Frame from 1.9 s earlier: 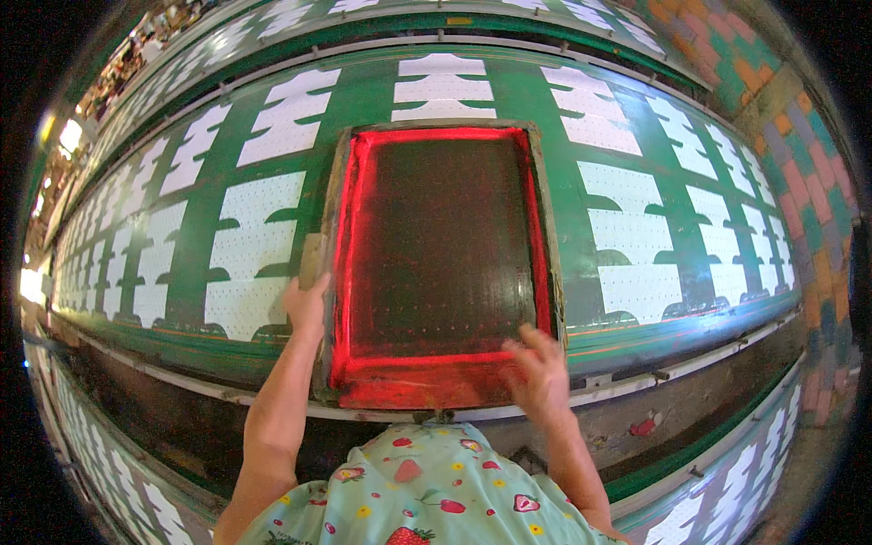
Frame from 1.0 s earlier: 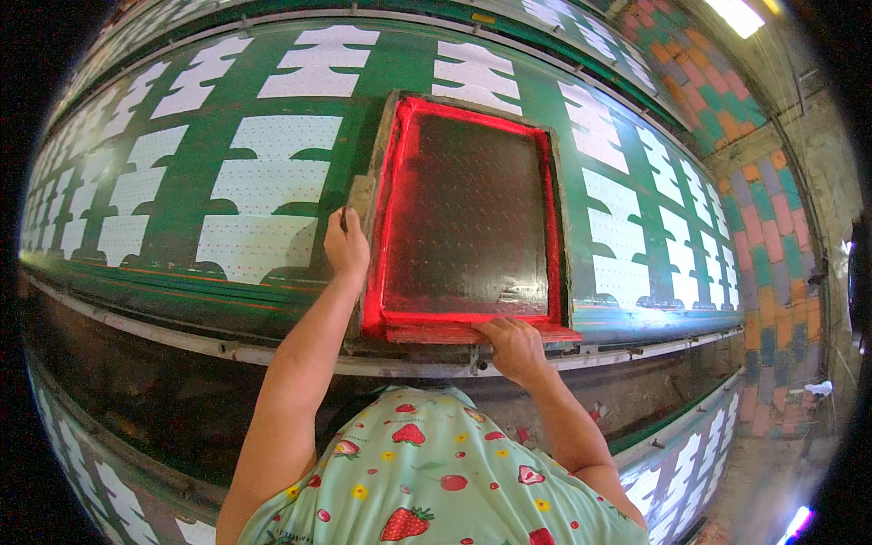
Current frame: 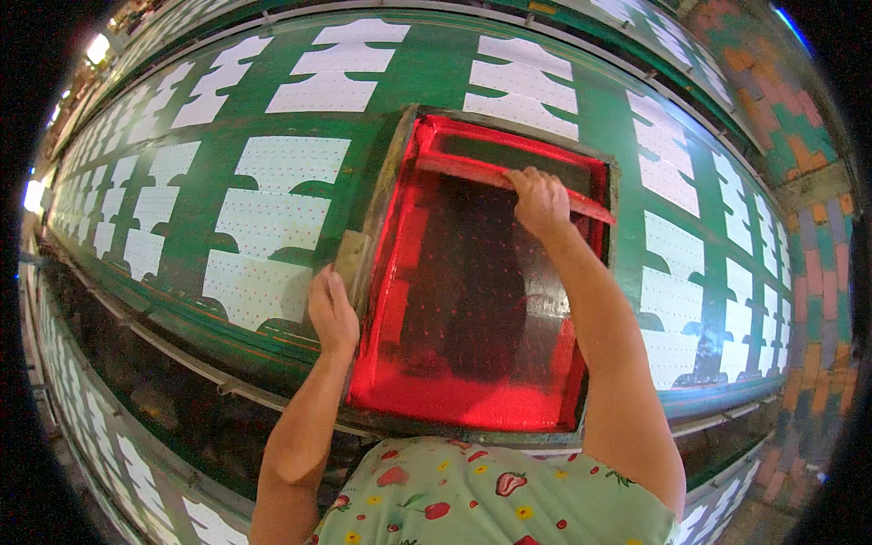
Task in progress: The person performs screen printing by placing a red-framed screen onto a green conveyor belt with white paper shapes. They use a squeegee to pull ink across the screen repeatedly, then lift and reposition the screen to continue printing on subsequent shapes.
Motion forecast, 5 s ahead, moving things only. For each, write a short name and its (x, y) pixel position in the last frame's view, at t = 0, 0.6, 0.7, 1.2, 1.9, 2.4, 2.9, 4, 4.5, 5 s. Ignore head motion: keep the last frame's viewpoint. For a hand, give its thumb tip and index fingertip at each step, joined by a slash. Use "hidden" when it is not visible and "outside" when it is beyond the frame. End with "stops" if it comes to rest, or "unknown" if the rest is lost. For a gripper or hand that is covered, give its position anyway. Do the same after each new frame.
red-stained squeegee: (518, 183) (524, 145) (525, 149) (500, 283) (470, 416) (460, 416) stops
left hand: (332, 275)/(332, 267) (328, 280)/(326, 269) (329, 279)/(328, 267) (324, 265)/(334, 254) (333, 257)/(341, 245) (322, 251)/(326, 242) (311, 246)/(310, 242) (318, 264)/(305, 241) (314, 265)/(301, 241) (345, 261)/(333, 257)
right hand: (525, 193)/(510, 174) (528, 150)/(515, 138) (530, 155)/(517, 142) (510, 288)/(497, 275) (451, 437)/(464, 403) (531, 452)/(535, 445) (588, 427)/(593, 422) (559, 427)/(557, 422) (555, 428)/(554, 420) (568, 391)/(591, 366)

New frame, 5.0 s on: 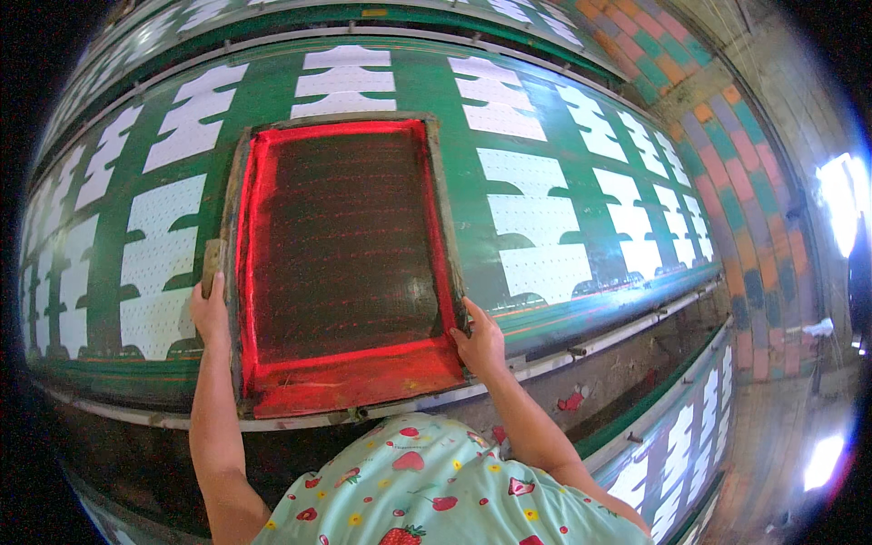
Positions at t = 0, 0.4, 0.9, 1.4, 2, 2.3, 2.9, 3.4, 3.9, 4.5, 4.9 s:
wooden printing screen with red border: (342, 255) (348, 250) (436, 231) (527, 231) (536, 240) (519, 236) (526, 232) stops
red-stained squeegee: (357, 383) (357, 381) (450, 351) (545, 336) (551, 341) (557, 330) (568, 330) (549, 257) (526, 155) (520, 139) (537, 196)
left hand: (218, 273)/(211, 276) (219, 276)/(212, 274) (300, 245)/(286, 241) (436, 247)/(417, 241) (449, 258)/(428, 251) (455, 254)/(434, 247) (469, 247)/(448, 244) (450, 245)/(439, 248) (439, 257)/(436, 266) (440, 257)/(438, 268) (437, 251)/(429, 259)
right hand: (455, 332)/(467, 301) (461, 323)/(470, 286) (541, 296)/(547, 266) (602, 293)/(605, 268) (601, 307)/(606, 286) (588, 336)/(576, 323) (580, 335)/(563, 324) (557, 264)/(543, 251) (524, 158)/(515, 150) (521, 143)/(513, 139) (539, 199)/(525, 191)

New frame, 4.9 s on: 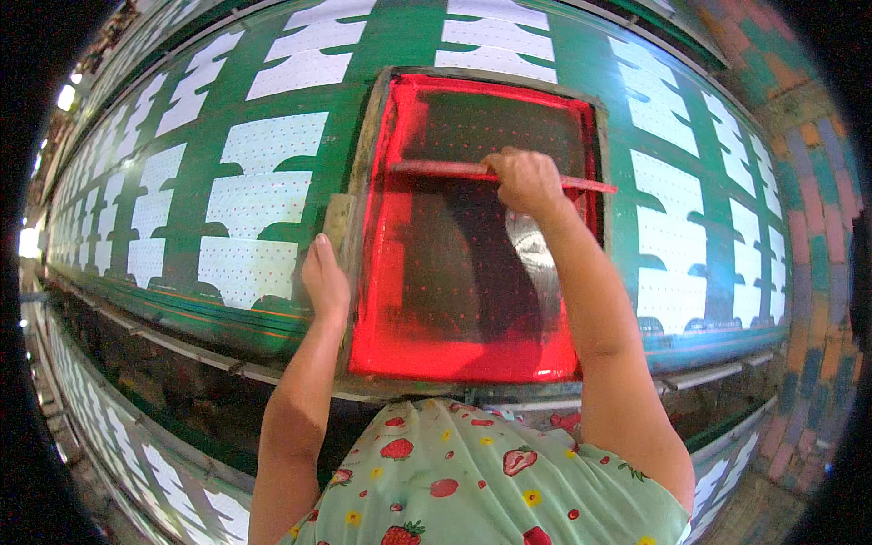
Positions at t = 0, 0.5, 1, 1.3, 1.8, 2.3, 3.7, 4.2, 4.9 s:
wooden printing screen with red border: (482, 221) (482, 235) (488, 232) (483, 224) (489, 235) (500, 230) (674, 258) (661, 254) (674, 264)
red-stained squeegee: (504, 174) (480, 363) (479, 380) (479, 382) (478, 378) (484, 383) (664, 366) stops
left hand: (319, 236)/(331, 239) (333, 223)/(343, 225) (356, 229)/(336, 221) (344, 229)/(327, 224) (341, 235)/(327, 227) (334, 235)/(325, 228) (587, 258)/(572, 246) (591, 257)/(576, 246) (605, 253)/(579, 236)
right hand: (507, 179)/(490, 165) (486, 359)/(470, 341) (459, 404)/(467, 366) (538, 384)/(542, 364) (580, 331)/(600, 300) (598, 338)/(605, 312) (705, 327)/(711, 312) (683, 375)/(681, 360) (674, 369)/(670, 351)

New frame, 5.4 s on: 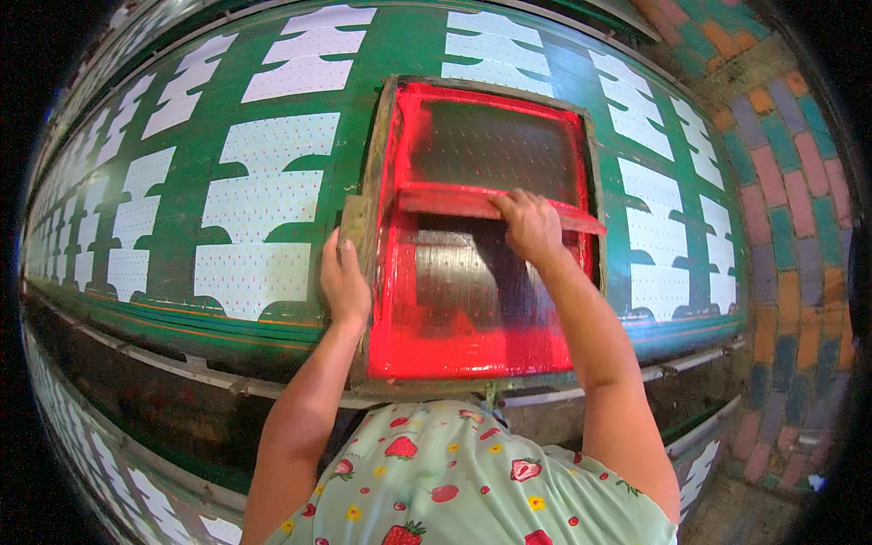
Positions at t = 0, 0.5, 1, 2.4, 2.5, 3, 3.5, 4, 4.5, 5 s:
wooden printing screen with red border: (485, 223) (473, 223) (480, 227) (509, 251) (475, 222) (491, 233) (499, 236) (562, 233) (642, 250) (661, 257)
red-stained squeegee: (501, 208) (501, 103) (503, 136) (500, 373) (500, 373) (500, 373) (498, 378) (568, 368) (651, 359) (669, 355)
left hand: (346, 242)/(341, 228) (330, 255)/(331, 243) (329, 252)/(329, 243) (354, 232)/(330, 222) (349, 231)/(326, 224) (340, 235)/(325, 230) (348, 244)/(336, 237) (408, 226)/(394, 219) (554, 251)/(539, 242) (590, 257)/(575, 247)
right hand: (510, 215)/(496, 200) (509, 108)/(494, 99) (507, 138)/(497, 130) (595, 362)/(595, 353) (612, 358)/(612, 347) (578, 324)/(591, 297) (591, 323)/(594, 300) (635, 308)/(637, 292) (681, 312)/(683, 298) (693, 313)/(698, 300)

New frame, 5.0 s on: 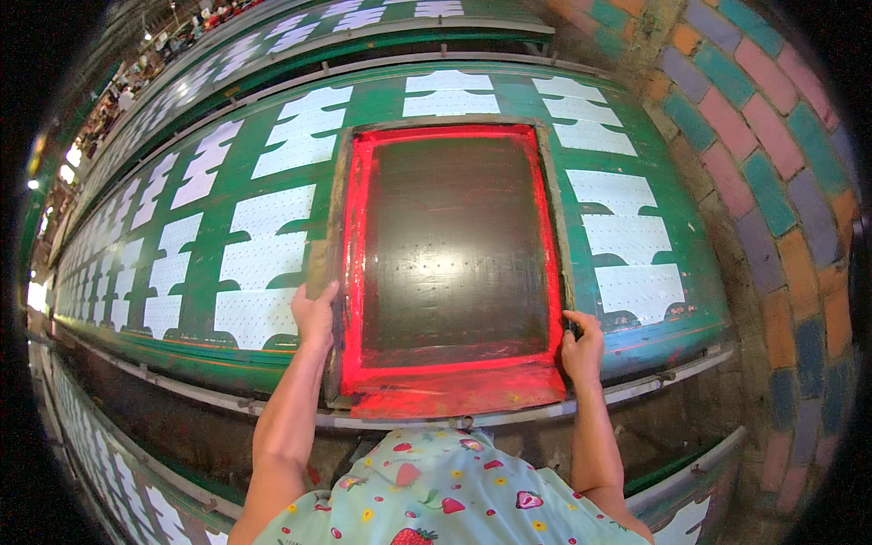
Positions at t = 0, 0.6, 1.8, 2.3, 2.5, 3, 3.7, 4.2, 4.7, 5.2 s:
red-stained squeegee: (458, 394) (458, 378) (450, 219) (454, 148) (457, 148) (465, 228) (463, 383) (468, 386) stops
left hand: (334, 283)/(326, 277) (355, 281)/(341, 279) (323, 283)/(327, 275) (314, 295)/(321, 289) (313, 294)/(320, 289) (322, 281)/(324, 280) (349, 278)/(329, 269) (337, 282)/(323, 276) stops
right hand: (565, 333)/(566, 312) (484, 392)/(463, 374) (459, 223)/(450, 217) (463, 151)/(451, 143) (464, 151)/(457, 147) (472, 232)/(462, 225) (450, 404)/(455, 370) (535, 376)/(535, 359) (560, 335)/(571, 306) (577, 330)/(577, 311)

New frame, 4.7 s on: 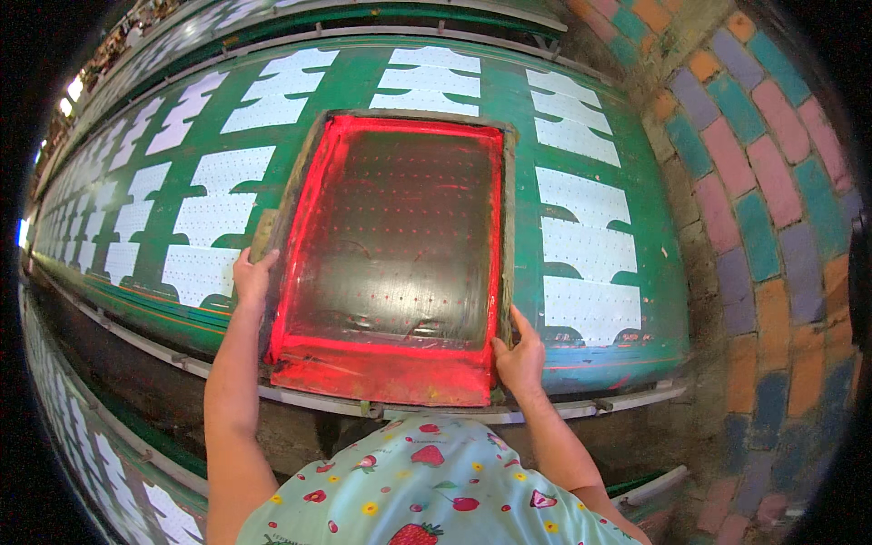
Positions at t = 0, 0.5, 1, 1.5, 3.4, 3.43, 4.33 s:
wooden printing screen with red border: (395, 251) (400, 242) (512, 250) (589, 267) (588, 263) (587, 263) (570, 258)
red-stained squeegee: (381, 377) (381, 383) (512, 380) (591, 382) (598, 322) (597, 311) (593, 160)
left hand: (276, 252)/(267, 245) (271, 250)/(266, 243) (366, 246)/(356, 237) (480, 266)/(463, 255) (494, 270)/(474, 256) (493, 271)/(473, 256) (479, 281)/(463, 265)
right hand: (494, 340)/(512, 311) (509, 340)/(512, 319) (600, 330)/(603, 314) (648, 338)/(651, 322) (606, 336)/(594, 314) (606, 324)/(593, 302) (587, 164)/(576, 155)

